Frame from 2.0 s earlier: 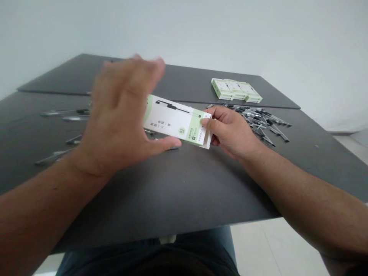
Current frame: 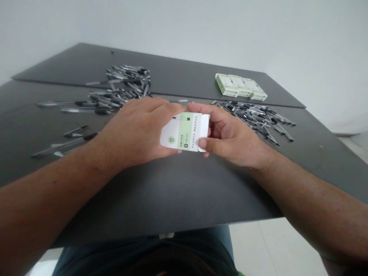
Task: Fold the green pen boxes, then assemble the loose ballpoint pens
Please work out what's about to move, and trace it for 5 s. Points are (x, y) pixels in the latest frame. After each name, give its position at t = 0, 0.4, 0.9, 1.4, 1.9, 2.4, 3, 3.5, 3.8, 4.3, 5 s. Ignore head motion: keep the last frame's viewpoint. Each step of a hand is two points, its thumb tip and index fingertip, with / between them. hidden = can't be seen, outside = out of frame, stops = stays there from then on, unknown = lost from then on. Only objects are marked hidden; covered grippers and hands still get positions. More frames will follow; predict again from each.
green and white pen box: (166, 130) (166, 131) (166, 132) (165, 130) (166, 133) (170, 137) (195, 84) (191, 93) (192, 101) (186, 104) (188, 100)
left hand: (178, 139)/(181, 111) (178, 139)/(181, 113) (179, 140)/(181, 113) (179, 140)/(181, 111) (182, 145)/(191, 116) (182, 143)/(195, 122) (187, 139)/(200, 105) (185, 133)/(192, 113) (185, 128)/(190, 109) (186, 131)/(186, 113) (186, 128)/(191, 110)
right hand: (191, 145)/(183, 110) (188, 144)/(182, 110) (191, 152)/(181, 109) (195, 143)/(184, 108) (198, 142)/(189, 139) (198, 134)/(188, 136) (197, 121)/(197, 112) (197, 129)/(201, 87) (192, 133)/(190, 103) (189, 142)/(185, 106) (198, 131)/(188, 104)

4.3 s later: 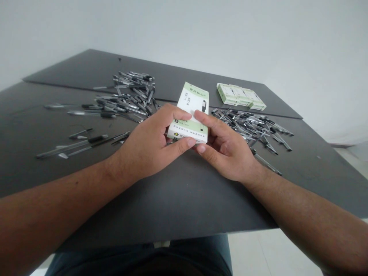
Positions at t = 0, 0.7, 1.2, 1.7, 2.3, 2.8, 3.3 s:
green and white pen box: (190, 113) (193, 109) (198, 99) (180, 110) (195, 123) (180, 109) (181, 106)
left hand: (190, 139)/(189, 121) (189, 136)/(194, 118) (195, 137)/(201, 121) (181, 105)/(176, 103) (191, 125)/(192, 121) (190, 115)/(181, 116) (194, 120)/(184, 120)
right hand: (192, 149)/(189, 114) (201, 139)/(192, 113) (205, 131)/(202, 110) (193, 151)/(191, 132) (203, 142)/(188, 143) (200, 128)/(195, 136) (195, 133)/(197, 122)

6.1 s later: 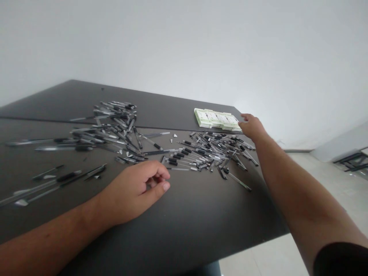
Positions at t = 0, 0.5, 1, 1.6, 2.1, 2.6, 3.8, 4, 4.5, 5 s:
thin pen ink refill: (182, 169) (182, 169) (182, 169) (182, 169) (182, 169) (182, 169) (182, 169) (182, 169) (163, 168) (164, 169)
left hand: (165, 181)/(164, 183) (149, 160)/(153, 157) (146, 158)/(151, 155) (151, 166)/(156, 165) (151, 168)/(155, 168) (148, 166)/(154, 166) (146, 160)/(152, 160) (146, 161)/(152, 162) (149, 164)/(152, 165) (151, 166)/(153, 168)
right hand: (237, 123)/(239, 116) (196, 132)/(192, 124) (185, 163)/(180, 163) (185, 163)/(179, 163) (185, 163)/(180, 162) (184, 162)/(178, 159) (179, 168)/(179, 167) (178, 167)/(179, 166) stops

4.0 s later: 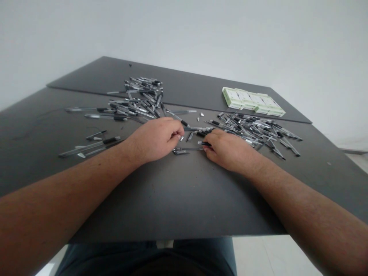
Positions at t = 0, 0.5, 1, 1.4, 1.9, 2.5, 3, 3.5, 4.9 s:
clear pen barrel with black grip: (206, 143) (206, 144) (206, 143) (205, 143) (205, 142) (207, 143) (215, 135) (216, 137) (216, 133)
thin pen ink refill: (190, 149) (190, 146) (191, 147) (190, 146) (189, 146) (187, 145) (182, 122) (191, 127) (180, 112)
left hand: (176, 135)/(180, 138) (177, 139)/(179, 142) (179, 141)/(180, 144) (179, 143)/(178, 147) (178, 143)/(175, 149) (174, 140)/(171, 146) (175, 124)/(178, 112) (191, 125)/(189, 125) (176, 95)/(172, 103)
right hand: (205, 147)/(204, 146) (206, 146)/(205, 146) (204, 146)/(204, 144) (203, 145)/(203, 144) (203, 145)/(202, 144) (204, 146)/(201, 144) (206, 137)/(207, 140) (205, 139)/(207, 142) (208, 133)/(206, 137)

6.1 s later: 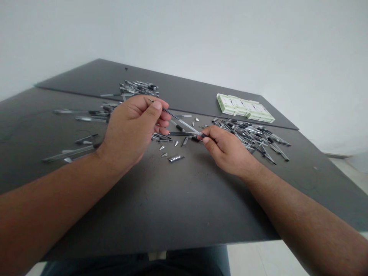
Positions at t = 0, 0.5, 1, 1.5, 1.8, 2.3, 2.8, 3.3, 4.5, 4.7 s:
clear pen barrel with black grip: (210, 139) (210, 139) (210, 139) (209, 139) (209, 139) (205, 143) (209, 141) (208, 141) (205, 147) (204, 148)
thin pen ink refill: (175, 117) (176, 117) (175, 117) (176, 117) (177, 119) (202, 142) (207, 139) (206, 140) hidden hidden
small silver pen tip cone: (162, 147) (162, 147) (162, 147) (162, 147) (162, 147) (162, 147) (162, 147) hidden (183, 142) (185, 144)
left hand: (173, 99)/(167, 108) (172, 98)/(167, 108) (168, 102)/(167, 108) (167, 102)/(167, 108) (163, 107)/(170, 112) (189, 144)/(194, 138) (165, 139)/(168, 138) (161, 148)/(159, 150) (178, 144)/(179, 143) (179, 147)/(180, 148)
right hand: (203, 138)/(200, 142) (203, 138)/(200, 142) (202, 138)/(200, 142) (203, 139)/(200, 142) (202, 139)/(199, 143) (198, 146)/(193, 146) (199, 142)/(196, 145) (200, 142)/(196, 145) (197, 148)/(191, 146) (197, 150)/(189, 147)

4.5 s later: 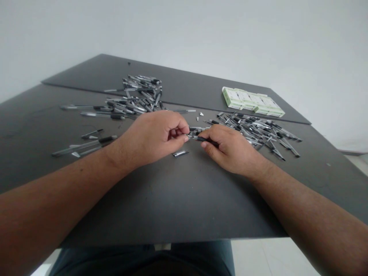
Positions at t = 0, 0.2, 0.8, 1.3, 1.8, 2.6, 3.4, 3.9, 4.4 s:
small silver pen tip cone: (187, 136) (189, 139) (191, 143) (192, 140) (189, 140) (190, 143) stops
left hand: (183, 138)/(183, 138) (184, 142)/(184, 143) (185, 142)/(188, 144) (189, 140)/(191, 137) (188, 142)/(186, 143) (188, 144)/(188, 147) stops
right hand: (202, 143)/(195, 141) (202, 145)/(194, 142) (200, 147)/(189, 142) (201, 145)/(195, 143) (201, 144)/(193, 142) (199, 149)/(198, 147) (198, 150)/(198, 148) (197, 150)/(197, 149) (198, 149)/(196, 150)

